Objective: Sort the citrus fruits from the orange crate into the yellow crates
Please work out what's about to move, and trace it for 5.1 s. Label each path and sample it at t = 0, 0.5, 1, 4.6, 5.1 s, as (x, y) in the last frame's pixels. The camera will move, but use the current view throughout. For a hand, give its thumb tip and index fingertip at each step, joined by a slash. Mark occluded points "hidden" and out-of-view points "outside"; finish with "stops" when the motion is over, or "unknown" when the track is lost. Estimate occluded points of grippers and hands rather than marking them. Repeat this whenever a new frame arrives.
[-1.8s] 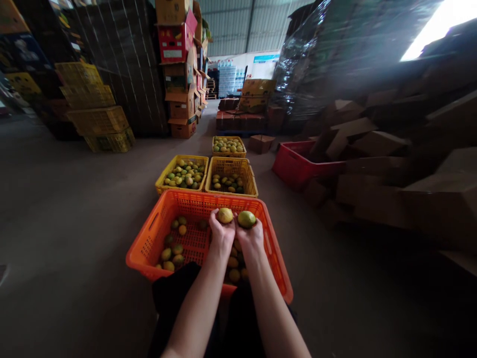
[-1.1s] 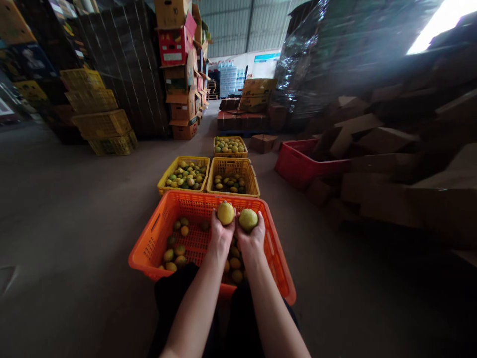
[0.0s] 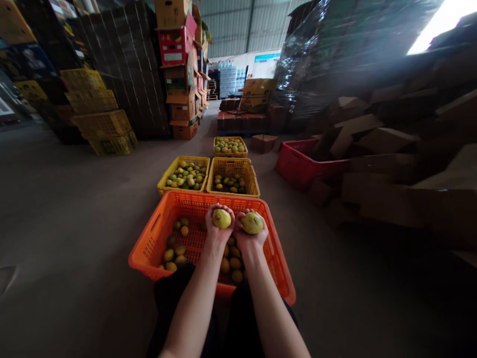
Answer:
yellow lemon: (221, 218) (218, 207) (218, 208) hidden hidden
yellow-green lemon: (253, 223) (243, 213) (242, 213) hidden hidden
left hand: (219, 206)/(218, 208) (213, 206)/(217, 198) (212, 206)/(216, 200) (219, 229)/(214, 227) (222, 233)/(216, 232)
right hand: (256, 214)/(254, 212) (251, 211)/(246, 206) (249, 212)/(245, 206) (236, 247)/(238, 241) (238, 249)/(240, 242)

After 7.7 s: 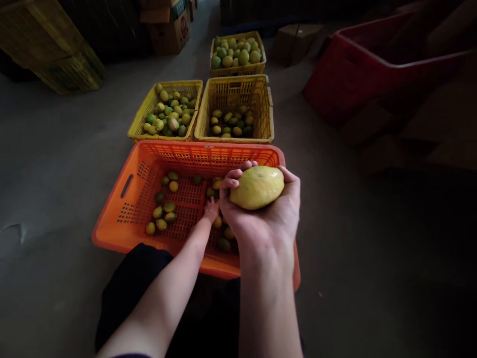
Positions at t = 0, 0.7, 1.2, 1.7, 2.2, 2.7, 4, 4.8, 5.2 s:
large yellow lemon: (257, 187) (258, 183) (183, 199) (198, 200) (208, 198) (198, 197) (186, 185) (196, 191) (201, 191)
yellow-green lemon: hidden hidden (81, 137) (161, 177) (144, 174) (129, 186) (153, 175) (161, 172) (164, 174)
right hand: (282, 163)/(261, 161) (282, 162)/(264, 160) (187, 162)/(173, 170) (211, 173)/(201, 175) (219, 166)/(206, 172) (208, 166)/(195, 173) (199, 168)/(181, 170) (207, 167)/(193, 176) (210, 167)/(199, 174)

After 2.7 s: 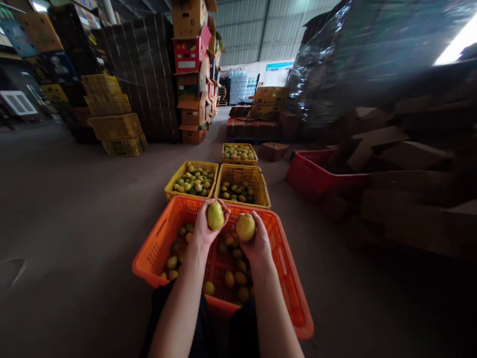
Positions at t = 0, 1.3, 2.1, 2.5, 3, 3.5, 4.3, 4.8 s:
large yellow lemon: (245, 227) (241, 219) (244, 224) (245, 225) (245, 225) (243, 225) (251, 235) (251, 237)
yellow-green lemon: (215, 216) (216, 215) (223, 213) (225, 214) (224, 215) (223, 217) (222, 226) (222, 229)
left hand: (215, 201)/(220, 203) (215, 208)/(219, 200) (218, 206)/(222, 204) (220, 207)/(224, 205) (220, 207)/(224, 204) (221, 205)/(226, 203) (226, 207)/(230, 219) (226, 209)/(230, 222)
right hand: (251, 212)/(244, 215) (248, 212)/(239, 212) (249, 213)/(243, 216) (250, 214)/(245, 216) (250, 214)/(245, 215) (250, 213)/(244, 214) (252, 218)/(247, 223) (252, 218)/(247, 226)

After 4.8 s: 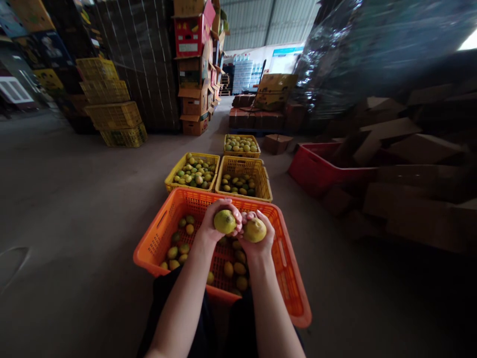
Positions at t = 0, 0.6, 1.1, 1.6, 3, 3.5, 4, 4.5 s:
large yellow lemon: (255, 231) (248, 215) (247, 214) (247, 214) (251, 213) (255, 215) (253, 219) (249, 220)
yellow-green lemon: (224, 222) (223, 200) (223, 200) (223, 201) (222, 200) (221, 204) stops
left hand: (229, 202)/(233, 215) (217, 194)/(222, 186) (219, 197)/(223, 192) (219, 197)/(226, 191) (216, 193)/(222, 186) (216, 197)/(220, 197) (216, 194)/(220, 193) (211, 193)/(216, 193)
right hand: (256, 211)/(251, 219) (256, 207)/(247, 199) (254, 209)/(250, 204) (255, 209)/(248, 205) (260, 209)/(253, 200) (264, 209)/(258, 205) (260, 208)/(253, 207) (255, 211)/(250, 209)

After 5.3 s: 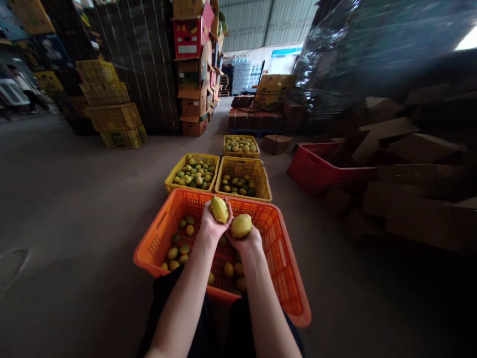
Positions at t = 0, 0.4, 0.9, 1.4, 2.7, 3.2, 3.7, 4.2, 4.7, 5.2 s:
large yellow lemon: (244, 224) (242, 226) (240, 223) (239, 221) (243, 222) (243, 222) (241, 220) (234, 213) (235, 213) (238, 217)
left hand: (213, 200)/(219, 198) (216, 200)/(223, 197) (212, 202)/(217, 196) (215, 199)/(220, 198) (218, 194)/(229, 204) (219, 194)/(230, 204) (215, 195)/(225, 196) (210, 195)/(216, 194) (211, 194)/(215, 193) (211, 193)/(223, 193)

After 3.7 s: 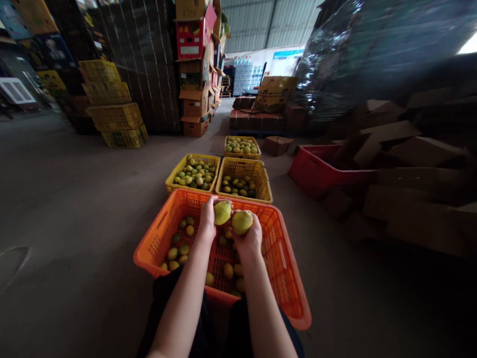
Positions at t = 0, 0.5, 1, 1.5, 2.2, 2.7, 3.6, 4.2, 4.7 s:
large yellow lemon: (242, 222) (235, 214) (236, 214) (239, 218) (236, 221) (233, 219) (242, 220) (254, 223) (264, 222)
yellow-green lemon: (221, 212) (216, 202) (216, 203) (215, 203) (218, 206) (213, 206) (217, 207) (225, 209) (233, 211)
left hand: (216, 196)/(226, 197) (211, 196)/(217, 194) (212, 195)/(217, 194) (212, 194)/(224, 194) (211, 194)/(219, 194) (209, 194)/(214, 191) (213, 196)/(218, 188) (219, 202)/(222, 193) (228, 204)/(230, 195)
right hand: (248, 209)/(240, 211) (242, 208)/(232, 209) (241, 207)/(232, 209) (244, 207)/(237, 210) (242, 208)/(236, 210) (241, 208)/(233, 210) (249, 209)/(242, 204) (265, 217)/(260, 206) (276, 219)/(271, 208)

